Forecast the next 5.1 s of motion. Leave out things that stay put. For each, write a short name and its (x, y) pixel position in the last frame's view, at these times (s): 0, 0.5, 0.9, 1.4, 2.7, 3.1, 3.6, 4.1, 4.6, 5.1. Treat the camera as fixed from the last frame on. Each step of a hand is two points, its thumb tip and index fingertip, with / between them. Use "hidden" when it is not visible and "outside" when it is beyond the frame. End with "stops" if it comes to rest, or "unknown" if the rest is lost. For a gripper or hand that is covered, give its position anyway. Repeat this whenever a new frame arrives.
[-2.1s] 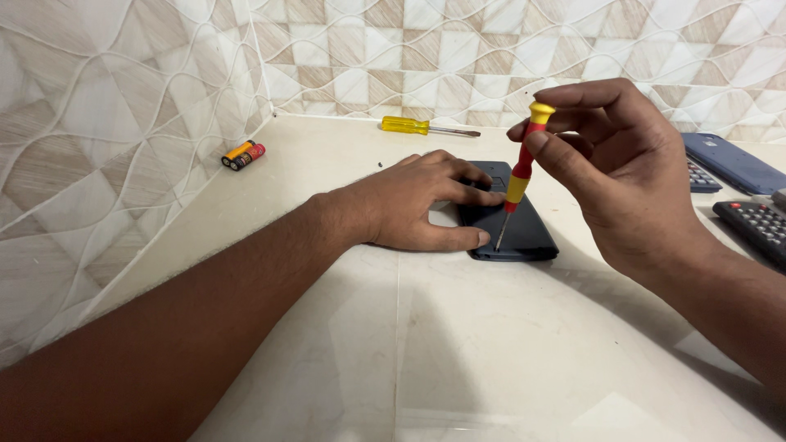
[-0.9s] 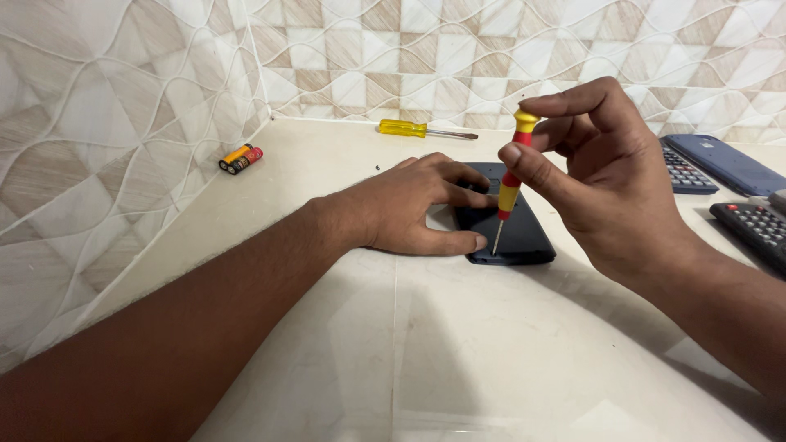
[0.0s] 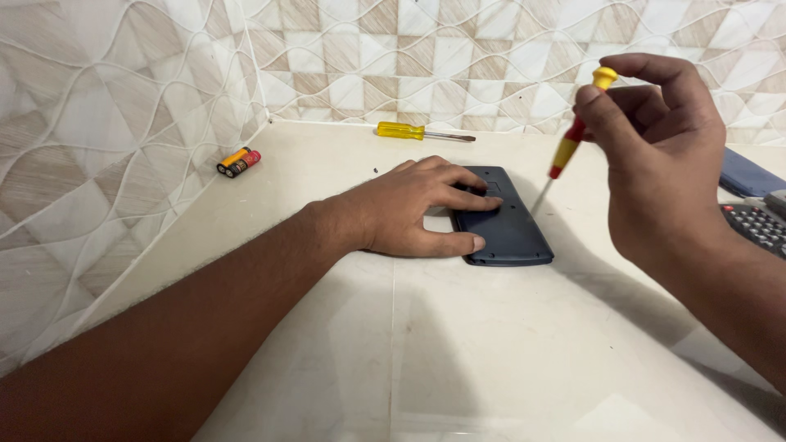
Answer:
red and yellow precision screwdriver: (571, 140) (587, 208) (568, 205) (541, 202) stops
tiny dark screw: hidden hidden hidden hidden hidden (485, 167) (505, 161) (506, 159) (507, 164) (502, 168)
left hand: (474, 252)/(489, 208) (475, 229)/(470, 191) (484, 265)/(455, 209) (364, 137)/(359, 115) (437, 133)/(430, 89) (479, 152)/(468, 106) (496, 159)/(469, 101) (502, 170)/(504, 158) (502, 168)/(492, 166) (498, 171)/(488, 169)
right hand: (584, 97)/(606, 64) (555, 181)/(553, 170) (532, 186)/(530, 166) (529, 179)/(531, 171) (516, 173)/(514, 151) (508, 182)/(510, 161) (513, 181)/(515, 172) (517, 160)/(508, 175) (516, 161)/(506, 179) (511, 167)/(503, 190)

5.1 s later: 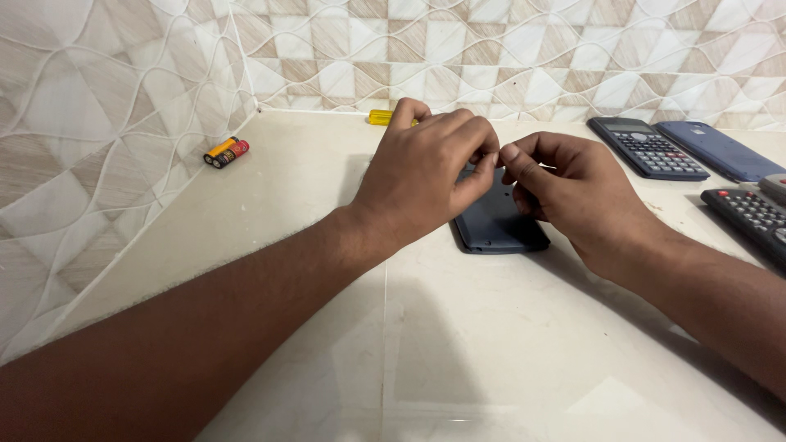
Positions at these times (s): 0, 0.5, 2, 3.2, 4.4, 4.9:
red and yellow precision screwdriver: (538, 189) (538, 189) (538, 189) (538, 189) (538, 189) (569, 186)
tiny dark screw: (499, 153) (497, 146) (506, 191) stops
left hand: (494, 157)/(484, 155) (493, 150)/(492, 150) (478, 192)/(464, 128) (478, 192)/(463, 130) (478, 191)/(461, 129) (478, 189)/(464, 138)
right hand: (507, 153)/(499, 177) (509, 160)/(513, 150) (516, 198)/(514, 187) (518, 192)/(507, 182) (533, 169)/(523, 158) (542, 184)/(547, 172)

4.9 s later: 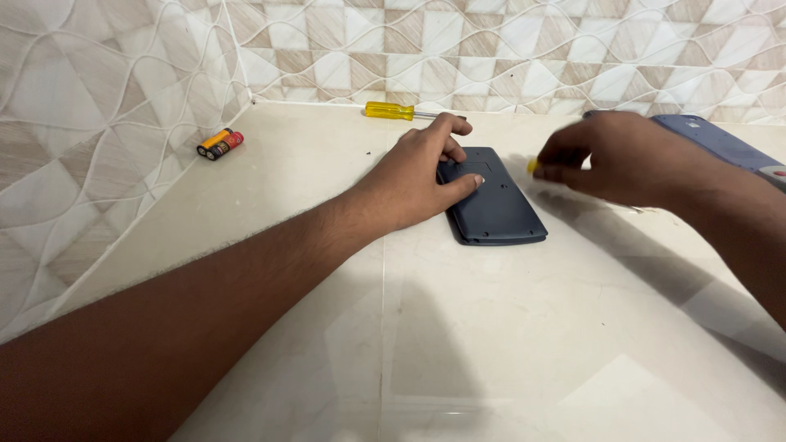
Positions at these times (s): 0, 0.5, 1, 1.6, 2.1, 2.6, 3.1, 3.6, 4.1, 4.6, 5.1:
red and yellow precision screwdriver: (569, 180) (552, 102) (530, 108) (556, 92) (543, 119) (541, 119) (540, 118) (541, 115) (540, 115) (543, 115) (536, 114)
left hand: (477, 183)/(462, 132) (475, 183)/(464, 176) (504, 197)/(494, 167) (512, 210)/(491, 153) (510, 215)/(487, 140) (509, 216)/(485, 140) (510, 217)/(485, 141) (510, 217)/(485, 142) (510, 216)/(484, 145) (510, 219)/(482, 157) (510, 219)/(483, 170)
right hand: (541, 179)/(545, 167) (588, 62)/(597, 30) (554, 65)/(553, 44) (571, 69)/(589, 30) (559, 93)/(573, 60) (555, 95)/(565, 56) (552, 97)/(565, 55) (553, 98)/(566, 46) (559, 98)/(564, 41) (540, 111)/(565, 47) (552, 98)/(553, 38)

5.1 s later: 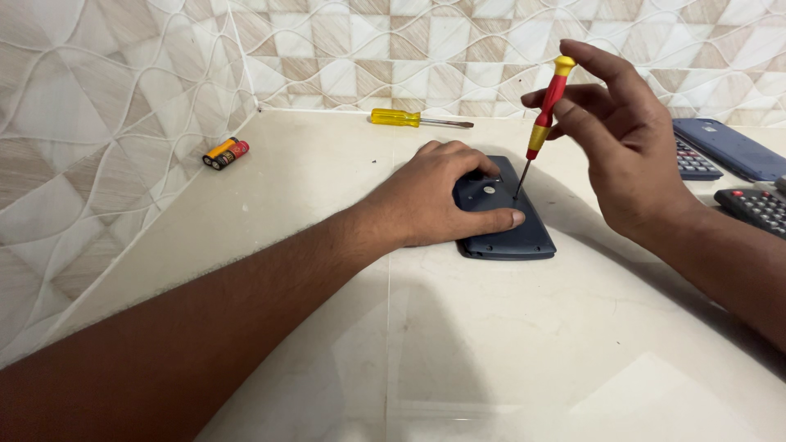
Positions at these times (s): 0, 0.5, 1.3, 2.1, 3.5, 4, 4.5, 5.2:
right hand: (559, 108)/(559, 48) (543, 117)/(558, 56) (544, 118)/(551, 55) (550, 105)/(547, 51) (557, 105)/(550, 59) (546, 109)/(545, 60) (536, 112)/(553, 62) (544, 116)/(551, 66)

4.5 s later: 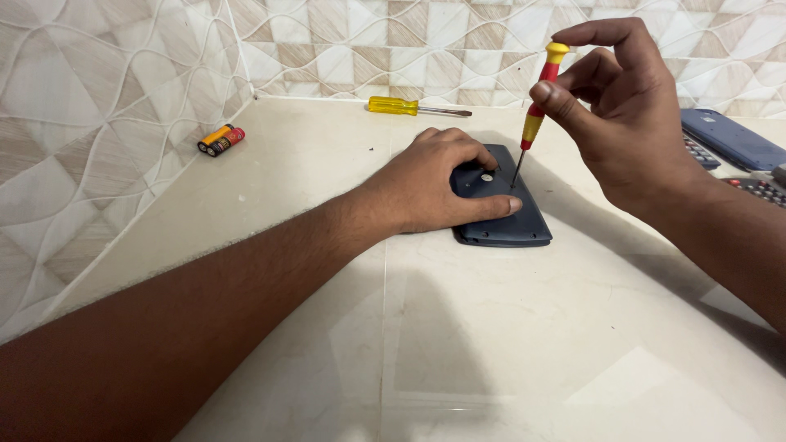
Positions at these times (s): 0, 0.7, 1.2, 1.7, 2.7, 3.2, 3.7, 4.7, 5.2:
right hand: (537, 98)/(555, 46) (545, 102)/(553, 50) (527, 103)/(556, 55) (523, 92)/(569, 47) (545, 94)/(570, 55) (555, 75)/(568, 47) (559, 91)/(561, 45) (536, 100)/(570, 47) (566, 75)/(564, 43)

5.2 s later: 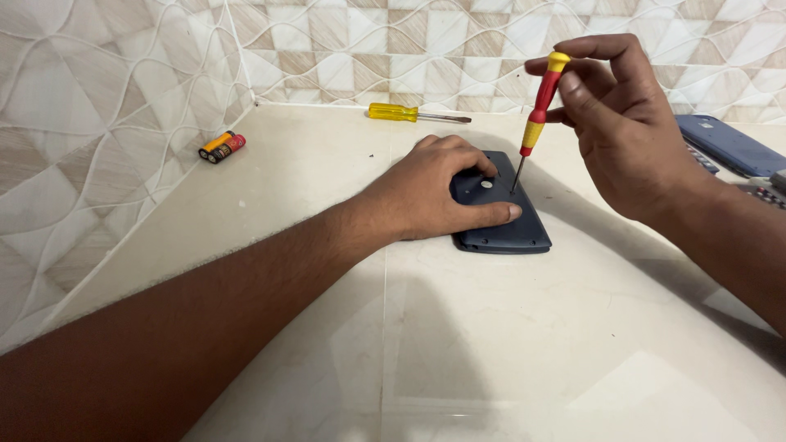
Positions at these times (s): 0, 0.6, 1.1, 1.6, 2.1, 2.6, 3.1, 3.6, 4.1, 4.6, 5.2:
right hand: (563, 84)/(560, 53) (548, 103)/(556, 60) (538, 106)/(557, 61) (529, 105)/(565, 63) (560, 97)/(563, 56) (551, 101)/(556, 63) (546, 102)/(555, 61) (544, 105)/(558, 62) (553, 97)/(561, 56) (560, 94)/(566, 53) (554, 98)/(566, 55)

